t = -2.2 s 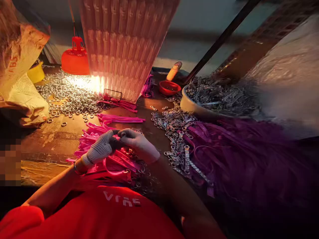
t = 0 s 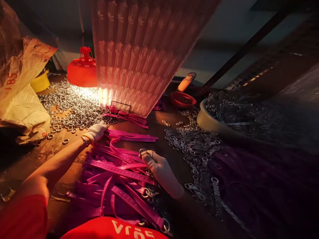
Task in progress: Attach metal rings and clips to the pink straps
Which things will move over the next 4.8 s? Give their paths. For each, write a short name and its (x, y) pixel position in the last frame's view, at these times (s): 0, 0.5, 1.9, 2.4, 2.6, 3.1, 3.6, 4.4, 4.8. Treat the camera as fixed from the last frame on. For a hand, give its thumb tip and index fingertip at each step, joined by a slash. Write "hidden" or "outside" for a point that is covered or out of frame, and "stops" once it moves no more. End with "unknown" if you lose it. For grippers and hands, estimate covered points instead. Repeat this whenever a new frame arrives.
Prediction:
pink strap: (114, 133) (107, 116) (148, 180) (145, 184) (142, 177) hidden hidden hidden hidden
metal ring with clip: (143, 153) hidden (152, 177) (150, 180) (154, 176) hidden hidden hidden hidden
metal ring: hidden hidden hidden hidden hidden (121, 166) (131, 177) (141, 186) (143, 170)
small metal clip: hidden hidden hidden hidden hidden hidden (172, 140) (144, 184) (146, 173)
left hand: (104, 132)/(106, 132) (96, 110)/(97, 105) (151, 193)/(146, 195) (148, 192)/(144, 198) (133, 181)/(130, 185) (124, 161)/(131, 159) (138, 176)/(133, 183) (145, 193)/(137, 199) (139, 162)/(137, 168)

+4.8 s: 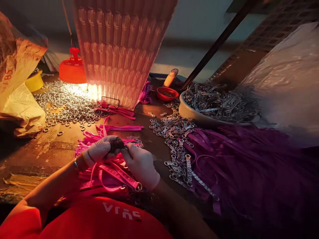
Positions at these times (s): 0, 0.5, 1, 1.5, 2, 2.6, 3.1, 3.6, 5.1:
pink strap: hidden (109, 125) (127, 143) (126, 154) (125, 155) (122, 147) hidden hidden hidden
metal ring: (124, 147) (130, 139) (132, 145) (130, 154) (130, 155) (135, 151) hidden hidden hidden
small metal clip: (126, 149) (133, 142) (135, 148) hidden hidden hidden hidden hidden hidden
metal ring: hidden hidden hidden hidden hidden hidden (106, 141) (115, 149) (146, 144)
small metal clip: hidden hidden hidden hidden hidden hidden hidden (152, 129) (148, 146)
left hand: (120, 141)/(119, 146) (116, 116)/(114, 115) (131, 139)/(122, 148) (124, 161)/(120, 165) (128, 159)/(124, 164) (117, 154)/(115, 156) (107, 132)/(113, 135) (118, 145)/(119, 149) unknown
right hand: (124, 149)/(125, 153) (132, 142)/(128, 138) (135, 146)/(130, 140) (132, 157)/(128, 152) (126, 160)/(127, 149) (129, 161)/(136, 159) (158, 126)/(159, 126) (155, 133)/(153, 131) (147, 144)/(143, 148)

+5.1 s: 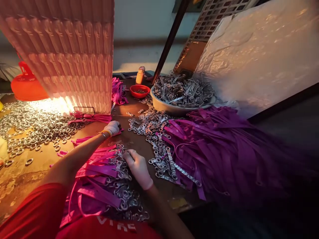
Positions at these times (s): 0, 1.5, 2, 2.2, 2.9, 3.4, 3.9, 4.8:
pink strap: hidden (96, 173) (90, 169) hidden hidden hidden hidden hidden
metal ring: (125, 152) (102, 174) (110, 168) hidden hidden hidden hidden hidden
metal ring: hidden hidden hidden hidden (83, 170) (90, 170) (92, 175) (131, 149)
small metal clip: hidden hidden hidden hidden (111, 145) (94, 169) (95, 175) (134, 153)
right hand: (125, 152)/(123, 156) (102, 178)/(104, 169) (108, 171)/(112, 166) (131, 137)/(130, 135) (113, 147)/(109, 143) (90, 179)/(87, 164) (95, 175)/(92, 161) (132, 152)/(129, 149)

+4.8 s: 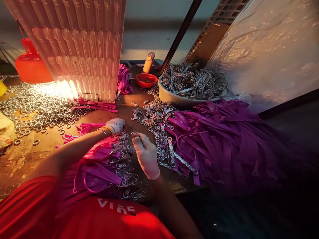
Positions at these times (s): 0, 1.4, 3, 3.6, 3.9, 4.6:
pink strap: (100, 130) (100, 154) hidden hidden hidden hidden
pink strap: (97, 125) (97, 125) (97, 125) (97, 125) (99, 124) (107, 142)
metal ring: (134, 135) (103, 155) hidden hidden hidden hidden
metal ring with clip: hidden hidden (96, 156) (114, 149) (133, 132) (114, 139)
left hand: (124, 126)/(123, 128) (99, 161)/(100, 164) (97, 158)/(98, 162) (110, 152)/(107, 153) (124, 122)/(125, 120) (107, 142)/(105, 148)
right hand: (135, 137)/(132, 134) (103, 159)/(107, 156) (100, 157)/(94, 154) (116, 151)/(115, 159) (135, 133)/(130, 134) (115, 141)/(113, 139)

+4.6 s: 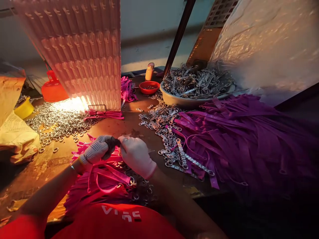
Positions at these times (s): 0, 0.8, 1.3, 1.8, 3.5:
bunch of pink straps with rings: (102, 176) (102, 176) (102, 176) (104, 173) (117, 140)
pink strap: (116, 146) (111, 161) (116, 144) hidden hidden
metal ring with clip: (121, 142) (115, 164) (131, 147) hidden hidden
left hand: (115, 145)/(113, 150) (111, 169)/(111, 173) (101, 143)/(102, 143) (106, 146)/(105, 145) (120, 178)/(119, 175)
right hand: (122, 143)/(120, 142) (113, 168)/(117, 164) (126, 152)/(133, 146) (101, 203)/(94, 193) (106, 144)/(110, 129)

